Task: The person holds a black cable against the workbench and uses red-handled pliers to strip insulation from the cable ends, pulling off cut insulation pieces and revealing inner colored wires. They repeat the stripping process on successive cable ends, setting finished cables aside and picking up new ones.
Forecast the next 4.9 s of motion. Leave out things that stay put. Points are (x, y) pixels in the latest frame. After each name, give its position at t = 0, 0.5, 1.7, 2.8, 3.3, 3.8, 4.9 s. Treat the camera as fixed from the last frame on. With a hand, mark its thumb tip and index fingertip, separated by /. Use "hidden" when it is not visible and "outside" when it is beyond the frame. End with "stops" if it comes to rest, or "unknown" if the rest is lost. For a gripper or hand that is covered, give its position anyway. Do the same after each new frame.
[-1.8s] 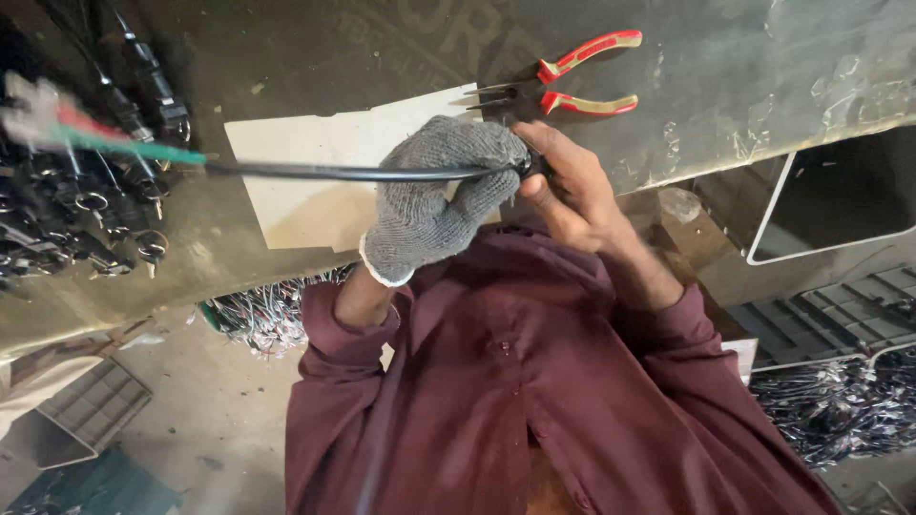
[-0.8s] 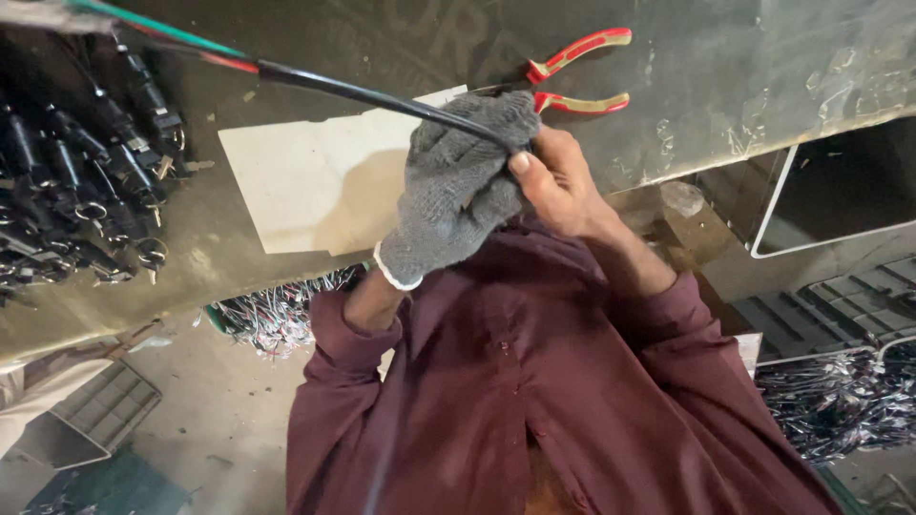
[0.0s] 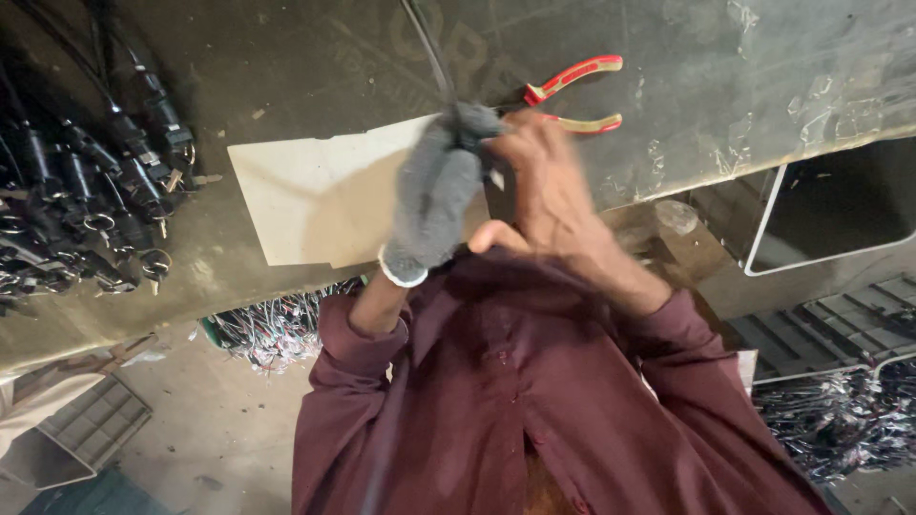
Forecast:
red-handled pliers: (544, 106) (630, 112) (545, 197) (539, 200) (520, 173) (519, 111) (519, 111)
black cable with key switch: (437, 64) (559, 81) (577, 104) (615, 117) (541, 87) hidden hidden
left hand: (467, 160)/(477, 125) (495, 202)/(509, 163) (493, 216)/(467, 165) (507, 251)/(493, 160) (481, 204)/(450, 126) (383, 152)/(317, 85) (439, 120)/(432, 94)
right hand: (474, 237)/(503, 135) (548, 143)/(555, 111) (535, 193)/(552, 173) (501, 192)/(507, 165) (500, 168)/(510, 136) outside outside

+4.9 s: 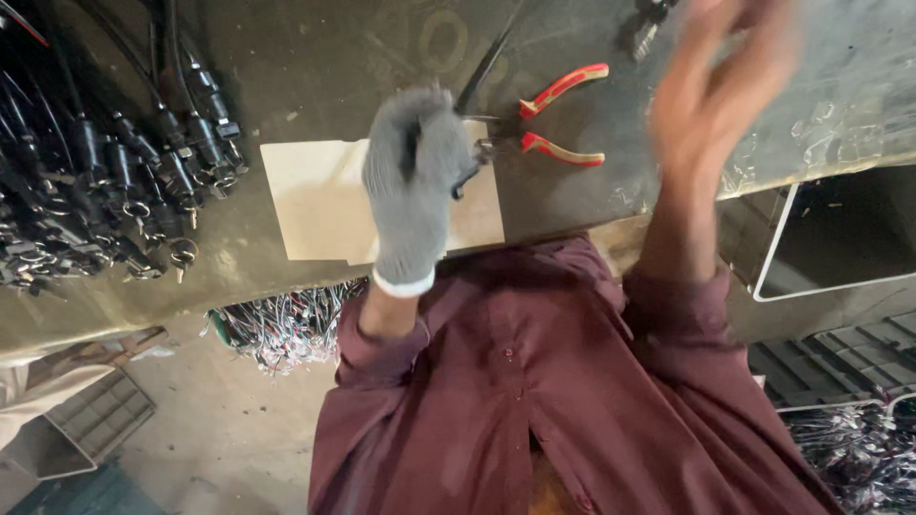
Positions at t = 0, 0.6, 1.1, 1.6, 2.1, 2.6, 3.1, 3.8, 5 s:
red-handled pliers: (535, 124) (535, 124) (535, 124) (535, 124) (535, 124) (535, 124) (535, 124) (535, 124) (604, 140)
black cable with key switch: (487, 60) (406, 324) (442, 214) (588, 251) (464, 158) (351, 229) (412, 112) (377, 155) (543, 110)
left hand: (460, 125)/(455, 102) (504, 170)/(518, 148) (446, 215)/(448, 176) (617, 327)/(627, 299) (487, 184)/(489, 157) (517, 212)/(497, 187) (512, 200)/(491, 147) (511, 229)/(515, 195) (499, 215)/(510, 191)
right hand: outside (454, 328)/(450, 313) (489, 243)/(504, 221) (832, 286)/(743, 294) (505, 206)/(498, 156) (525, 207)/(516, 171) (527, 207)/(510, 169) (515, 214)/(491, 206) (552, 162)/(555, 132)

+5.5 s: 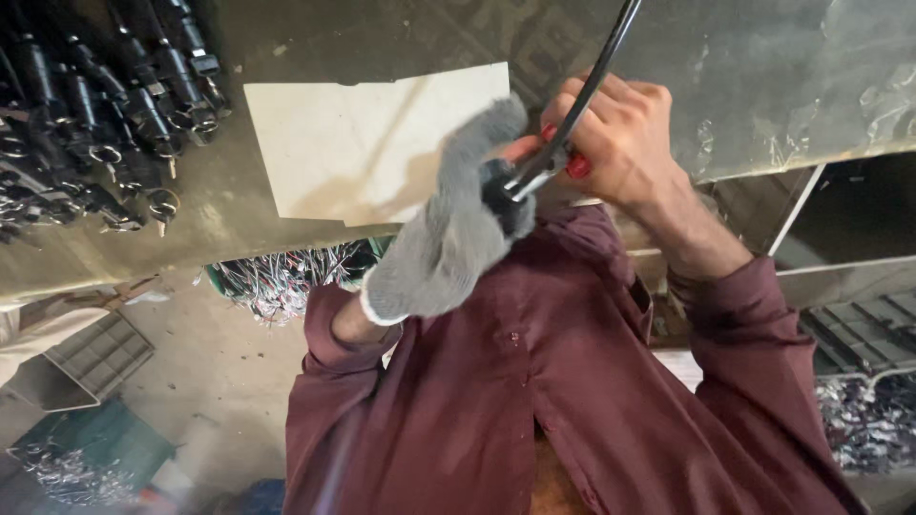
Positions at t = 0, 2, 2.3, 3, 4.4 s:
red-handled pliers: (565, 154) (605, 29) stops
black cable with key switch: (604, 60) hidden (182, 68) stops
black cable with key switch: hidden hidden hidden (463, 282) (393, 130)
left hand: (495, 212)/(496, 143) (236, 110)/(91, 59) (519, 131)/(473, 52) (530, 207)/(543, 196) (508, 151)/(491, 109)

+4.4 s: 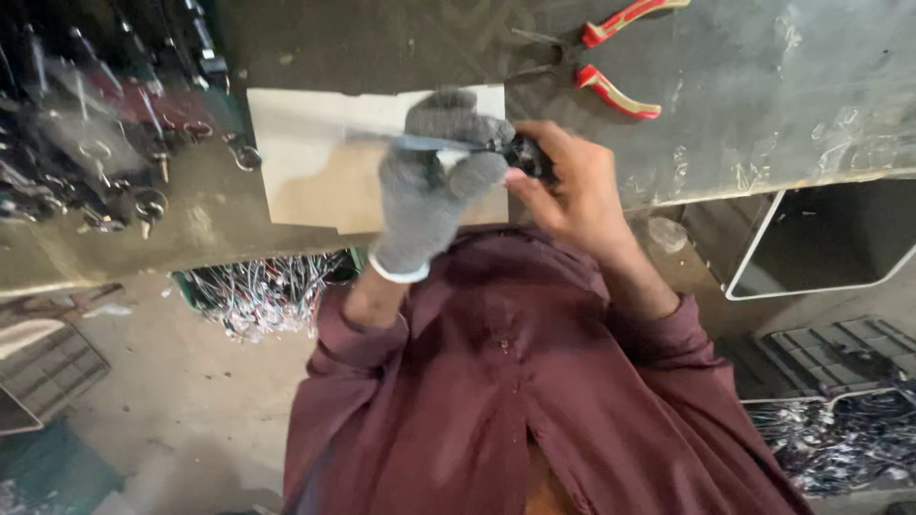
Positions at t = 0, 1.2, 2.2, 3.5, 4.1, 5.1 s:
red-handled pliers: (594, 57) (594, 57) (594, 57) (566, 171) (571, 183) (569, 190)
black cable with key switch: (394, 140) (372, 149) (475, 84) (625, 87) (608, 89) (618, 106)
left hand: (505, 163)/(491, 123) (528, 172)/(502, 127) (533, 186)/(537, 172) (459, 182)/(485, 169) (538, 215)/(518, 140) (541, 244)/(547, 164)
right hand: (511, 186)/(521, 144) (523, 180)/(528, 137) (533, 202)/(501, 187) (521, 161)/(568, 141) (537, 173)/(567, 154) (514, 172)/(539, 165)

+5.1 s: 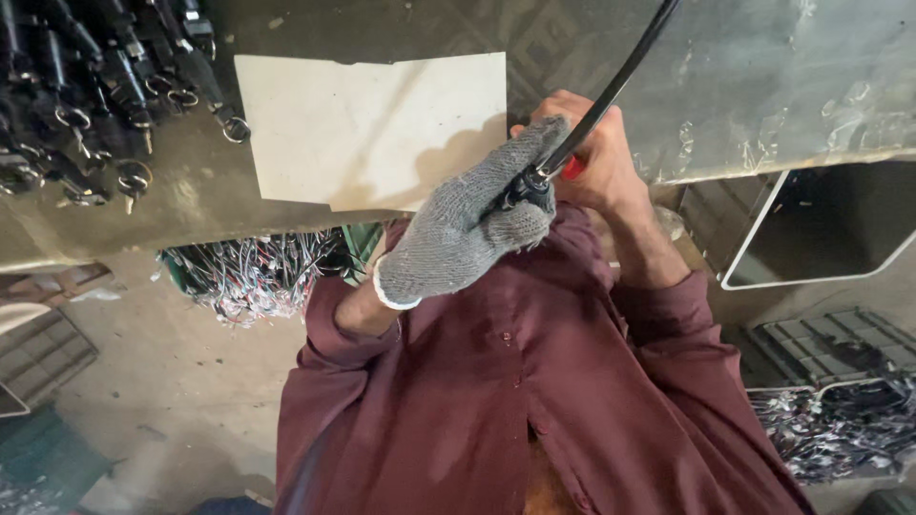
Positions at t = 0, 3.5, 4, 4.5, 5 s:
red-handled pliers: (571, 164) (598, 67) stops
bunch of black cables: hidden outside outside outside (735, 37)
left hand: (542, 219)/(550, 134) outside (527, 4)/outside (505, 215)/(460, 161) (479, 187)/(483, 172)

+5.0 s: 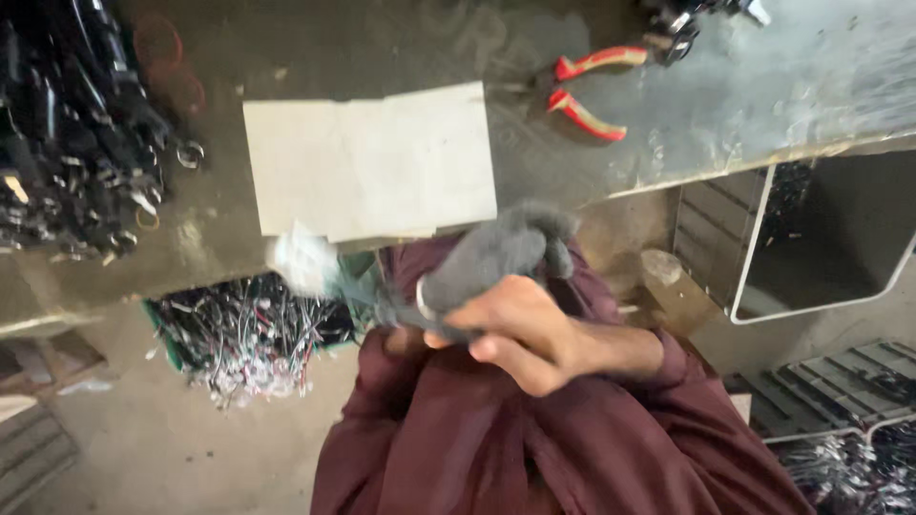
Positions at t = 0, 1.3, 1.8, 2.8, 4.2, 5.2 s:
red-handled pliers: (567, 84) (567, 84) (567, 84) (567, 84) (594, 97) (542, 207)
black cable with key switch: (422, 320) (463, 104) (396, 215) (395, 191) (529, 105) (554, 117)
left hand: (471, 212)/(474, 199) (463, 210)/(476, 186) (489, 224)/(484, 192) (502, 216)/(475, 177) (493, 205)/(504, 185) (521, 235)/(485, 168)
right hand: (489, 318)/(472, 281) (543, 163)/(544, 129) (522, 220)/(522, 176) (512, 210)/(501, 218) (578, 130)/(599, 90) (527, 205)/(532, 179)

